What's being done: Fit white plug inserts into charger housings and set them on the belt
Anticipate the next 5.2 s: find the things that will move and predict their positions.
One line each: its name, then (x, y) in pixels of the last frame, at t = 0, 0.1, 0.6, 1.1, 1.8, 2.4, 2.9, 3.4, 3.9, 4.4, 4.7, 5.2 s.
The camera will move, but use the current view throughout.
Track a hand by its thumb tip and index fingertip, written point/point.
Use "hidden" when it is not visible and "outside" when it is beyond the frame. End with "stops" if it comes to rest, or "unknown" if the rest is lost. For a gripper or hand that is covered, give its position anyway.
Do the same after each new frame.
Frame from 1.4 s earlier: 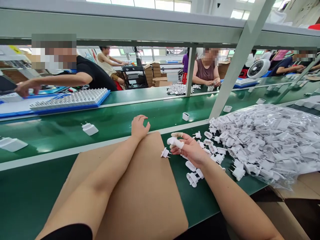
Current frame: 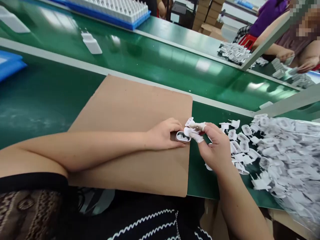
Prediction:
white charger housing: (182, 137) (176, 135) (165, 134) (159, 132) (177, 93) (141, 71) (99, 45) stops
white plug insert: (189, 132) (179, 133) (169, 133) (168, 133) (180, 89) (192, 76) (205, 62) stops
white charger housing: (266, 105) (266, 105) (266, 105) (266, 105) (266, 105) (266, 105) (232, 103) (196, 101) (182, 129) (181, 131) stops
white plug insert: (190, 122) (190, 122) (190, 122) (190, 122) (190, 122) (184, 135) (181, 142) (175, 141) (200, 126) (187, 131) stops
left hand: (185, 147)/(187, 136) (186, 143)/(185, 137) (185, 142)/(182, 141) (184, 142)/(181, 141) (183, 100)/(179, 96) (189, 75)/(185, 56) (234, 102)/(231, 95) (200, 106)/(205, 103) (183, 136)/(194, 125) (185, 137)/(184, 136) (185, 137)/(182, 137) (185, 137)/(181, 137)
right hand: (197, 134)/(192, 133) (195, 135)/(189, 135) (192, 136)/(183, 137) (193, 136)/(183, 138) (196, 130)/(194, 119) (200, 141)/(188, 134) (194, 150)/(186, 143) (190, 147)/(186, 142) (202, 128)/(201, 120) (194, 132)/(184, 126) (194, 131)/(183, 130) (195, 131)/(184, 131)

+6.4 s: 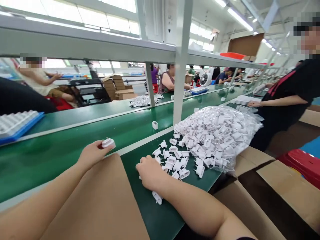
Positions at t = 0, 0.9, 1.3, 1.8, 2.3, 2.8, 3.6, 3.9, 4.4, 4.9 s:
white charger housing: (108, 145) (79, 151) stops
white plug insert: (107, 141) (72, 147) stops
white charger housing: (155, 125) (148, 129) (119, 149) (99, 194) (100, 195) (100, 199) (93, 206) (94, 203) (95, 204) (95, 201)
white plug insert: hidden (130, 182) (130, 156) (86, 186) (79, 193) (83, 202) (73, 211) (67, 213) (74, 212) (89, 202)
left hand: (117, 144)/(110, 147) (149, 132)/(148, 127) (128, 153)/(124, 142) (122, 197)/(122, 173) (118, 194)/(121, 186) (124, 199)/(118, 186) (116, 198)/(119, 195) (115, 198)/(118, 196) (116, 198)/(117, 198) (119, 195)/(123, 186)
right hand: (142, 177)/(141, 174) (130, 191)/(130, 187) (134, 154)/(134, 149) (119, 169)/(123, 159) (119, 178)/(118, 165) (117, 187)/(117, 177) (118, 184)/(107, 190) (117, 183)/(106, 187) (120, 182)/(111, 191) (121, 184)/(113, 179)

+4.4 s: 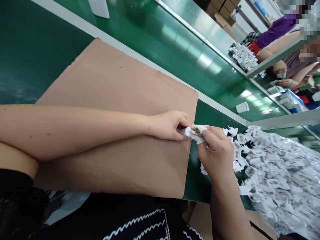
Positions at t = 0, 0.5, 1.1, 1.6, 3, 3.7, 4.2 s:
white charger housing: (183, 132) (188, 133) (199, 74) outside stops
white plug insert: (188, 132) (193, 133) (203, 68) outside stops
white charger housing: (242, 107) (242, 107) (242, 107) (234, 97) (180, 132) (180, 135) (182, 137)
white plug insert: hidden hidden (229, 138) (235, 131) (186, 132) stops
left hand: (186, 139)/(186, 139) (192, 141)/(194, 136) (196, 81)/(194, 67) (227, 105)/(226, 92) (188, 140)/(184, 136) (187, 141)/(184, 136) (188, 121)/(186, 128)
right hand: (204, 136)/(193, 134) (199, 136)/(198, 124) (224, 139)/(219, 131) (225, 132)/(226, 127) (195, 133)/(188, 128) (196, 136)/(187, 131) (194, 135)/(194, 127)

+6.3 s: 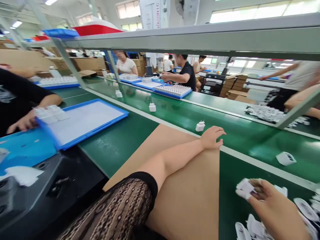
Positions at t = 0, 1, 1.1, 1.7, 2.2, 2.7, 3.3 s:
white charger housing: (286, 159) (286, 159) (283, 160) (240, 178) (211, 168) (206, 168) (204, 167)
white plug insert: (245, 187) (226, 190) (227, 190) (244, 177) (219, 176) stops
left hand: (221, 139)/(226, 136) (249, 154)/(263, 144) (250, 155)/(266, 151) (223, 181)/(223, 173) (221, 185)/(215, 180) stops
right hand: (245, 194)/(245, 186) (238, 205)/(225, 188) (238, 205)/(225, 187) (247, 180)/(242, 172) (233, 188)/(221, 178) (234, 186)/(223, 178) (233, 187)/(223, 184)

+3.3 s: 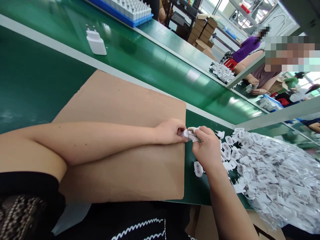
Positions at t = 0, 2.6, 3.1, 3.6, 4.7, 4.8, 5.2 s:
white charger housing: (182, 134) (174, 155) (163, 159) (187, 142) (142, 44) stops
white plug insert: hidden (181, 151) (169, 154) (193, 139) (142, 31) stops
left hand: (189, 142)/(183, 137) (189, 138)/(185, 130) (189, 138)/(185, 130) (189, 132)/(185, 127) (185, 111)/(187, 99) (190, 124)/(190, 110) (190, 126)/(189, 112)

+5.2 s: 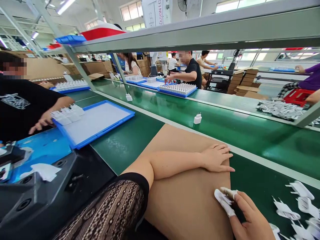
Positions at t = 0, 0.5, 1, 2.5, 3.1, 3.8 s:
white charger housing: outside outside outside outside (268, 151) (224, 185)
white plug insert: (222, 197) (222, 197) (222, 197) (217, 200) (262, 193) (245, 192)
left hand: (235, 172)/(233, 155) (235, 171)/(233, 155) (235, 172)/(232, 155) (238, 156)/(236, 153) (258, 154)/(257, 146) (226, 195)/(225, 188)
right hand: (231, 210)/(223, 196) (232, 209)/(224, 197) (233, 209)/(224, 199) (227, 214)/(219, 206) (265, 195)/(257, 187) (246, 193)/(248, 191)

